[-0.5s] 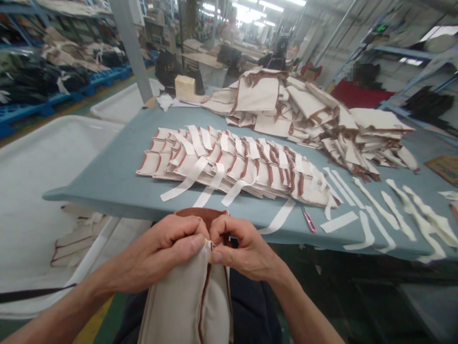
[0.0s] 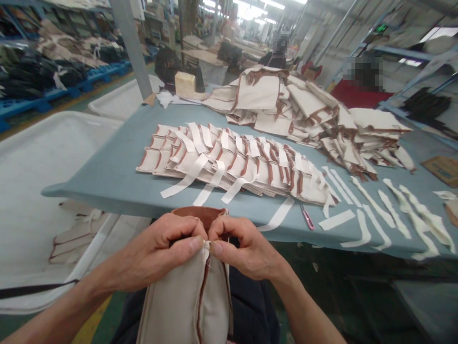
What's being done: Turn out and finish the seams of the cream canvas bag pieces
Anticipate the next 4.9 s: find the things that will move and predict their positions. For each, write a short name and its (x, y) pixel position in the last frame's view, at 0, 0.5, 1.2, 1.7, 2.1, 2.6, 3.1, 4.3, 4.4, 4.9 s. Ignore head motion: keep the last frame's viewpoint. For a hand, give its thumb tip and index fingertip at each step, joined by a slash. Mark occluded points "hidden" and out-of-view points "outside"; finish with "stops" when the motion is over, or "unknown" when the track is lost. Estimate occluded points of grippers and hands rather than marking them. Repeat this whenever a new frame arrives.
cream canvas bag with brown lining: (186, 290) (188, 288) (186, 289) (183, 288) (186, 289) (188, 286) (204, 270) (200, 280) (200, 281) (197, 284)
left hand: (202, 239)/(190, 260) (200, 242)/(190, 258) (195, 245)/(194, 257) (192, 242)/(188, 257) unknown
right hand: (198, 255)/(217, 253) (204, 244)/(212, 250) (203, 243)/(209, 248) (201, 242)/(204, 247) (204, 244)/(209, 253) (203, 243)/(210, 247) (212, 234)/(220, 237) (208, 259)/(212, 266) (215, 263)/(213, 266) (214, 264)/(217, 265)

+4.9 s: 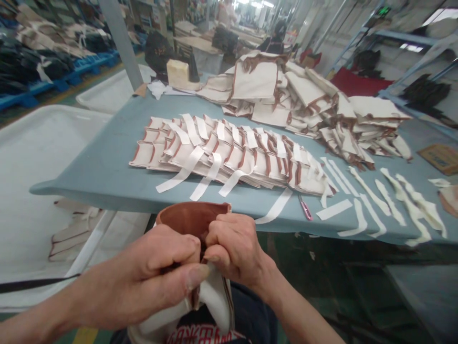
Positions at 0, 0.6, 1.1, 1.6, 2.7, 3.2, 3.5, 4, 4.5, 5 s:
cream canvas bag with brown lining: (191, 278) (184, 269) (189, 279) (192, 277) (193, 280) (192, 285) (194, 279) (200, 275) (200, 272) (204, 275)
left hand: (198, 259)/(177, 296) (167, 249)/(169, 251) (188, 239)/(188, 258) (189, 230)/(195, 251) (182, 241)/(181, 257) unknown
right hand: (207, 258)/(212, 258) (205, 257)/(215, 261) (194, 248)/(208, 250) (190, 252)/(211, 243) (191, 253)/(201, 253) (188, 244)/(190, 251) (192, 238)/(196, 245) (204, 231)/(209, 238) (212, 241)/(207, 251) (219, 255)/(210, 258)

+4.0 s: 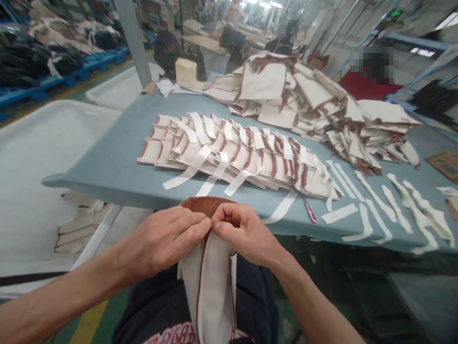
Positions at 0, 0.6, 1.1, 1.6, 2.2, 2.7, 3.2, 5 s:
cream canvas bag with brown lining: (210, 270) (211, 268) (215, 271) (203, 259) (231, 258) (217, 259) (219, 256) (201, 261)
left hand: (203, 232)/(211, 235) (211, 236)/(200, 252) (215, 243)/(195, 258) unknown
right hand: (213, 228)/(218, 235) (222, 238)/(217, 247) (229, 252)/(220, 254) (233, 238)/(243, 239) (227, 234)/(245, 217) (220, 250)/(226, 224) (218, 238)/(228, 233) (211, 239)/(216, 243)

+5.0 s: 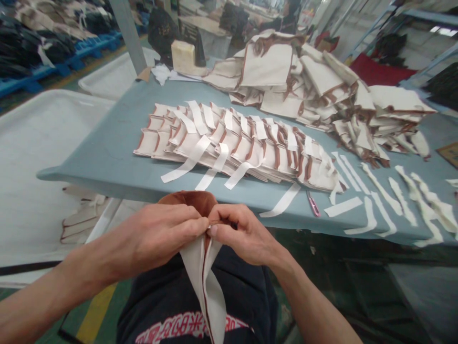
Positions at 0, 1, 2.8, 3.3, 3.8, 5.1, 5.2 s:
cream canvas bag with brown lining: (199, 258) (197, 261) hidden hidden (198, 226) (185, 233) (184, 233)
white fabric strip: (238, 174) (238, 174) (238, 174) (252, 179) (231, 217) (215, 237) (214, 238)
right hand: (209, 235)/(215, 240) (206, 238)/(213, 239) (262, 157)/(263, 161) (250, 153)/(247, 174) (234, 187)/(232, 215) (202, 214)/(210, 228) (203, 214)/(210, 228)

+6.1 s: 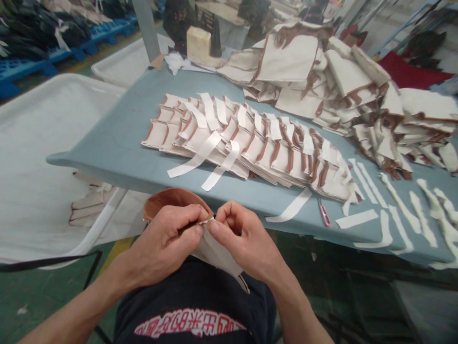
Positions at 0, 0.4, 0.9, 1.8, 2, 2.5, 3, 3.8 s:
cream canvas bag with brown lining: (198, 241) (202, 251) (211, 258) (214, 254) (212, 254) (214, 261) (215, 260) (222, 233)
white fabric strip: (220, 250) (221, 265) (227, 280) (213, 278) (215, 275) (235, 287) (235, 273) hidden
left hand: (203, 223)/(204, 241) (203, 228)/(199, 246) (208, 241)/(211, 264) (210, 231)/(227, 235) (211, 229)/(228, 231) (228, 206)/(222, 245) (250, 224)/(208, 233) (260, 283)/(252, 300)
right hand: (204, 222)/(217, 228) (207, 224)/(220, 236) (215, 258)/(205, 222) (223, 226)/(235, 240) (225, 217)/(235, 236) (232, 237)/(249, 254) (233, 225)/(248, 244) (262, 275)/(269, 288)

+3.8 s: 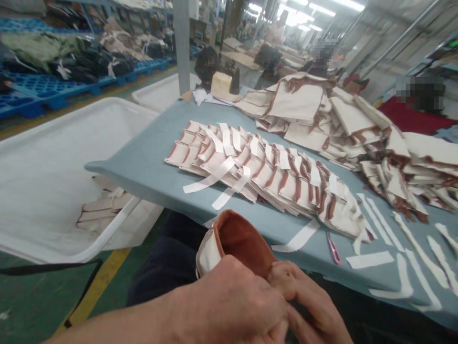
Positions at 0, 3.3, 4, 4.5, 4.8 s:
cream canvas bag with brown lining: (233, 253) hidden hidden hidden (124, 206)
cream canvas bag with brown lining: (183, 144) (129, 126) (168, 228) (311, 284) (295, 272)
left hand: (268, 314)/(259, 330) (98, 100)/(98, 102) unknown

